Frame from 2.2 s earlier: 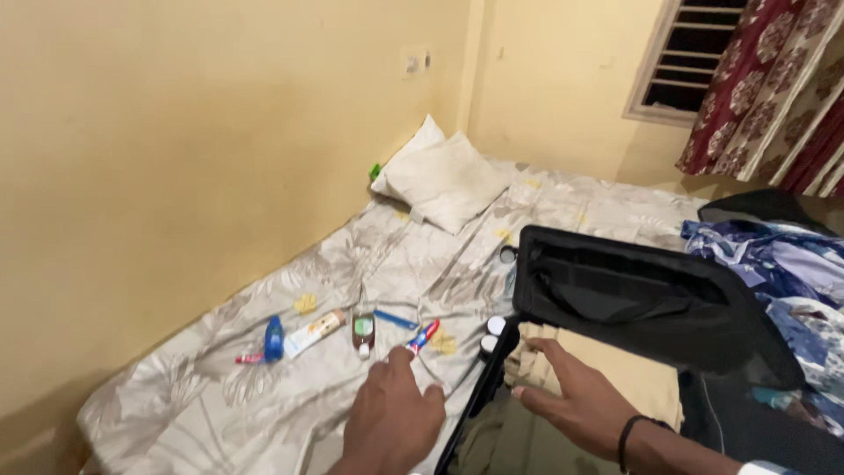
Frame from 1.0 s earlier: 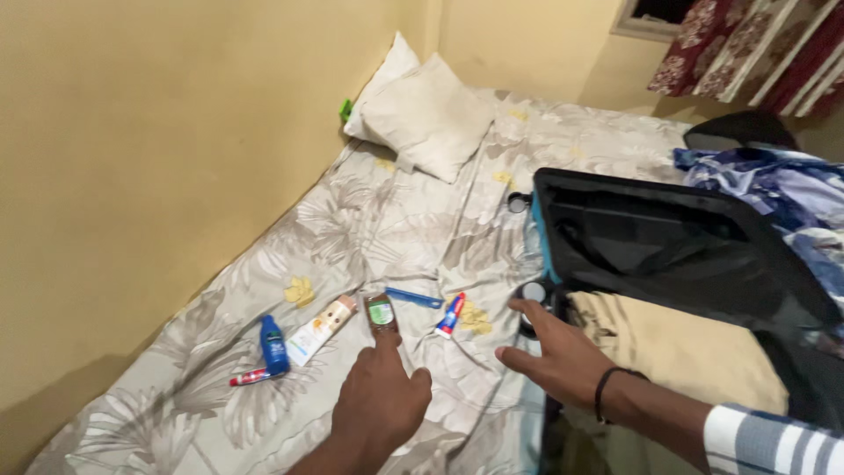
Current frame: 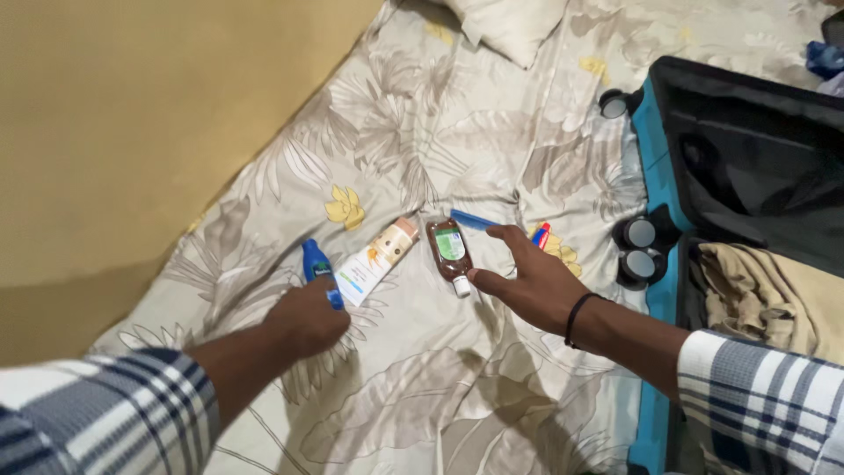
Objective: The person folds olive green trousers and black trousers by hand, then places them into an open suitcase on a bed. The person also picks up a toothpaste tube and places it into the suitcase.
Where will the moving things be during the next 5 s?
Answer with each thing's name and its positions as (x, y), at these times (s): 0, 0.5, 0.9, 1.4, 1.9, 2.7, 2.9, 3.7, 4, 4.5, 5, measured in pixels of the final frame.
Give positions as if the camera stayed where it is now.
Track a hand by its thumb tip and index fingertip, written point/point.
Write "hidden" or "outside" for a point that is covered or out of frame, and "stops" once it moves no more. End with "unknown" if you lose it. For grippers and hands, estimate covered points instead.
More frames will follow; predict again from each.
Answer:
red, white and blue Anchor toothpaste tube: (315, 338) (326, 346) (334, 351) (468, 283) (729, 334) outside outside outside outside (758, 372) (710, 362)
left hand: (340, 319)/(331, 292) (334, 361)/(345, 298) (333, 356)/(344, 327) (459, 275)/(457, 276) (682, 330)/(659, 324) outside outside outside (797, 374)/(787, 380) (668, 415)/(660, 405) (709, 420)/(692, 404)
right hand: (473, 279)/(495, 231) (486, 270)/(503, 235) (491, 282)/(506, 248) (549, 284)/(568, 242) (722, 336)/(703, 326) outside outside outside outside/(842, 431) (740, 374)/(760, 382) (698, 367)/(703, 363)

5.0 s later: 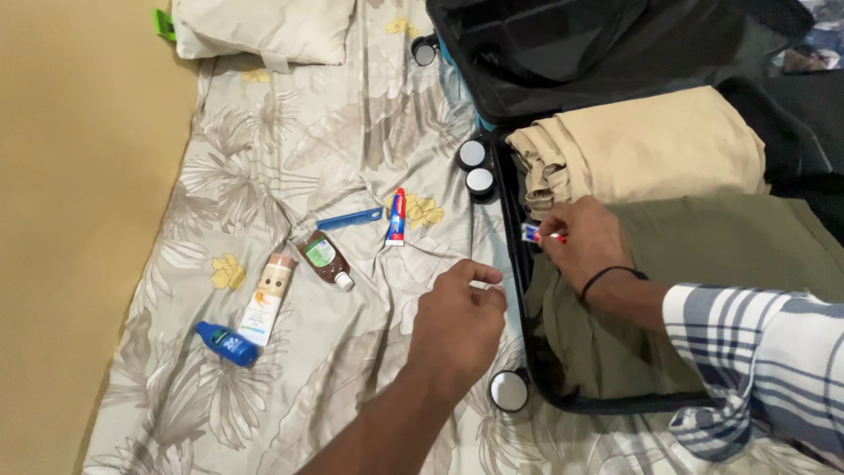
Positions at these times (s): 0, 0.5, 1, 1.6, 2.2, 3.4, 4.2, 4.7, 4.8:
red, white and blue Anchor toothpaste tube: (539, 235) (533, 245) (518, 249) (518, 249) (518, 249) (529, 238) (533, 251) stops
left hand: (496, 290)/(496, 283) (509, 270)/(508, 261) (511, 285)/(488, 257) (396, 325)/(376, 295) (383, 329)/(367, 304) (455, 316)/(448, 294) (515, 291)/(507, 273) (558, 240)/(538, 214) (559, 237)/(540, 208)
right hand: (547, 242)/(550, 236) (536, 277)/(526, 257) (558, 263)/(550, 239) (447, 244)/(442, 215) (517, 277)/(513, 252) (517, 268)/(523, 261) (662, 229)/(639, 213) (729, 224)/(697, 201) (703, 209)/(677, 177)

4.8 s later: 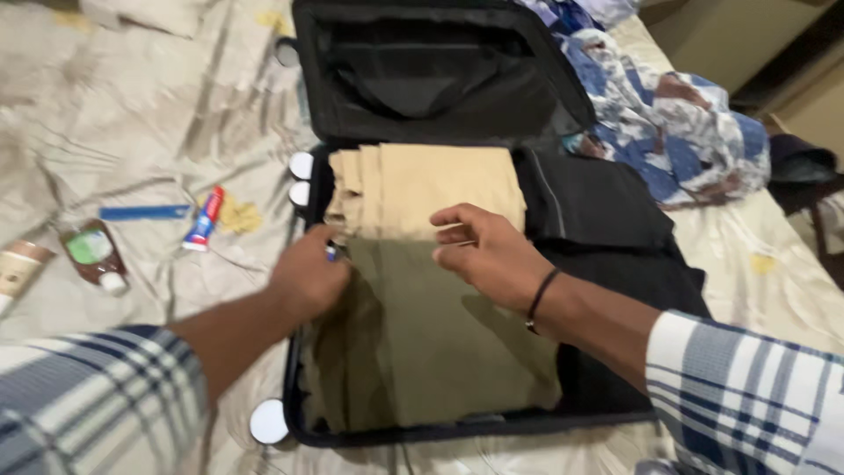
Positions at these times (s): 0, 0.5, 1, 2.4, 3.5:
left hand: (344, 260)/(337, 229) (330, 223)/(322, 207) (329, 212)/(334, 202) (291, 248)/(295, 233) (253, 273)/(256, 263)
right hand: (437, 253)/(433, 221) (389, 222)/(385, 178) (420, 255)/(406, 198) (407, 292)/(407, 258) (251, 334)/(246, 360)

